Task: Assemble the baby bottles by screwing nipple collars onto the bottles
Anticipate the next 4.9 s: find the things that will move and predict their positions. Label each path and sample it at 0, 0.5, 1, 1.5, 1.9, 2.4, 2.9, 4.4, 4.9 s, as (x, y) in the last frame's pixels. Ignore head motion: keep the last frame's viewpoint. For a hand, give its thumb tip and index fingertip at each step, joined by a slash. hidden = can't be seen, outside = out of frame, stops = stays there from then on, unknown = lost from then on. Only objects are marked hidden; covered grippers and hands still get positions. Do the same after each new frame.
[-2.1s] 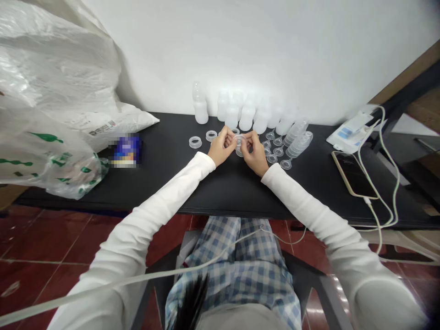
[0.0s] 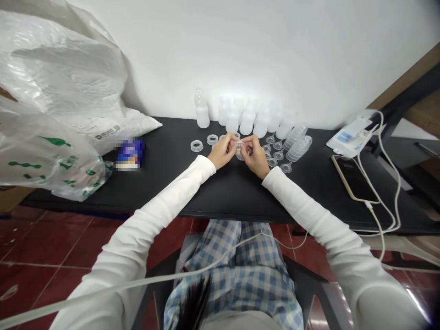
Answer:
clear collar with nipple: (239, 143) (239, 143) (239, 142) (240, 143) (241, 145) (240, 142) (251, 140) (244, 143) (248, 146)
frosted baby bottle: (224, 113) (224, 113) (224, 113) (224, 113) (224, 113) (224, 113) (222, 110) (228, 145) (233, 145)
left hand: (239, 145)/(238, 143) (238, 148)/(238, 141) (237, 146)/(238, 140) (239, 144)/(239, 140) (240, 146)/(239, 143) (238, 143)/(238, 139) (223, 114)/(220, 107) (232, 153)/(233, 136) (234, 153)/(239, 140)
right hand: (239, 145)/(241, 143) (240, 145)/(242, 143) (239, 145)/(242, 143) (240, 145)/(242, 144) (238, 146)/(244, 147) (244, 141)/(243, 139) (252, 137)/(254, 139) (247, 146)/(244, 148) (251, 142)/(249, 127)

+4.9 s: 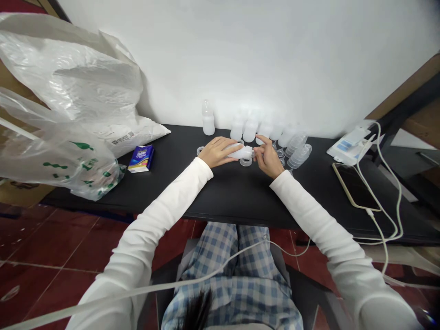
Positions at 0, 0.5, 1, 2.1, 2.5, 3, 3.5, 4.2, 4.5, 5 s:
clear collar with nipple: (251, 152) (249, 151) (250, 151) (249, 141) (249, 141) (249, 149) (249, 151) (252, 148) (207, 111) (217, 113)
frosted baby bottle: (236, 151) (235, 150) (236, 149) (236, 143) (236, 143) (235, 151) (236, 153) (237, 146) (204, 124) (217, 127)
clear dome cap: hidden hidden hidden (301, 138) (263, 138) (256, 149) (253, 151) (256, 148) (208, 105) (217, 108)
left hand: (237, 159)/(242, 147) (238, 157)/(242, 143) (238, 156)/(243, 142) (237, 151)/(236, 136) (238, 152)/(237, 135) (237, 160)/(240, 144) (243, 160)/(243, 145) (241, 153)/(240, 138) (213, 127)/(199, 119) (220, 128)/(210, 121)
right hand: (254, 149)/(252, 135) (244, 158)/(246, 149) (243, 158)/(247, 144) (299, 127)/(303, 128) (273, 140)/(266, 132) (253, 149)/(251, 143) (255, 139)/(252, 151) (258, 139)/(255, 142) (256, 145)/(255, 148) (258, 147)/(256, 150)

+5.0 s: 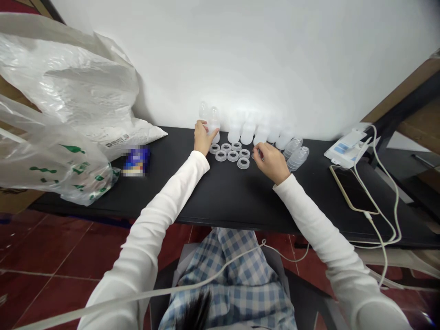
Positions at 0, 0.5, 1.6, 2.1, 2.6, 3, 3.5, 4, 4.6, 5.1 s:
clear collar ring: hidden hidden (233, 142) (235, 146) (236, 147) (237, 147) (238, 151) (244, 153) stops
clear silicone nipple: hidden hidden hidden hidden (255, 148) (245, 150) (242, 154) stops
left hand: (217, 131)/(207, 124) (213, 133)/(213, 126) (229, 136)/(230, 137) (232, 140)/(234, 142) (233, 140)/(234, 142) (232, 140)/(230, 145) (240, 146)/(238, 150) (242, 150)/(241, 150) (245, 153)/(240, 150) (245, 153)/(239, 153)
right hand: (256, 150)/(254, 153) (279, 169)/(276, 168) (257, 156)/(255, 155) (256, 157)/(253, 154) (258, 150)/(254, 144) (246, 152)/(242, 147) (244, 152)/(245, 151) (243, 152)/(245, 148) (244, 153)/(244, 151) (243, 153)/(244, 154)

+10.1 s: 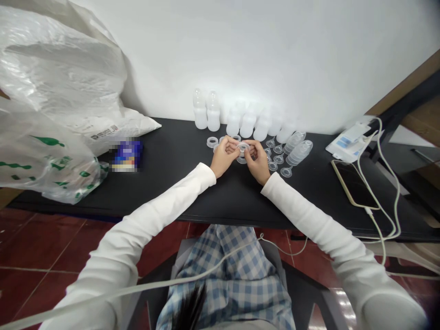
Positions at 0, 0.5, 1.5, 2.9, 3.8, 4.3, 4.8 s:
clear collar ring: (243, 147) (244, 145) (244, 146) (253, 141) (251, 139) (245, 144) (248, 145)
clear silicone nipple: (243, 148) (243, 149) (243, 149) (256, 143) (257, 140) (250, 147) (251, 146)
frosted baby bottle: (233, 123) (233, 123) (233, 123) (233, 123) (231, 139) (231, 141) (233, 143)
left hand: (245, 148)/(236, 146) (245, 146)/(237, 146) (245, 146)/(237, 147) (231, 132)/(229, 121) (230, 146)/(232, 130) (229, 148)/(233, 132) (232, 151)/(236, 134)
right hand: (243, 147)/(243, 143) (244, 146)/(243, 144) (243, 148)/(243, 146) (253, 142)/(256, 139) (255, 140)/(257, 135) (247, 150)/(246, 146) (254, 149)/(246, 153)

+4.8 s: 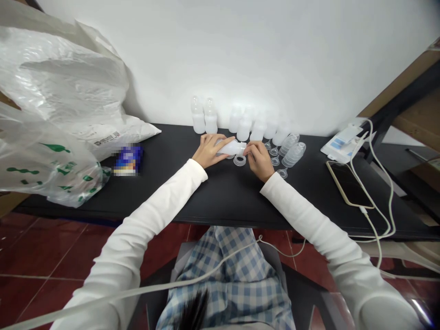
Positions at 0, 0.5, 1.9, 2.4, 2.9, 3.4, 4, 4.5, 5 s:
frosted baby bottle: (230, 147) (228, 144) (229, 145) (230, 145) (228, 145) (227, 143) (227, 143) (227, 144) (223, 139)
left hand: (229, 154)/(233, 138) (227, 151)/(230, 135) (225, 147)/(235, 139) (226, 148)/(235, 139) (224, 148)/(236, 145) (222, 146)/(234, 141) (223, 146)/(235, 142) (225, 147)/(234, 143) (220, 143)/(230, 138)
right hand: (250, 151)/(243, 156) (244, 150)/(243, 144) (238, 155)/(244, 143) (238, 155)/(242, 144) (239, 156)/(242, 154) (237, 157)/(242, 144) (237, 158)/(241, 147) (238, 155)/(240, 152) (261, 139)/(260, 137)

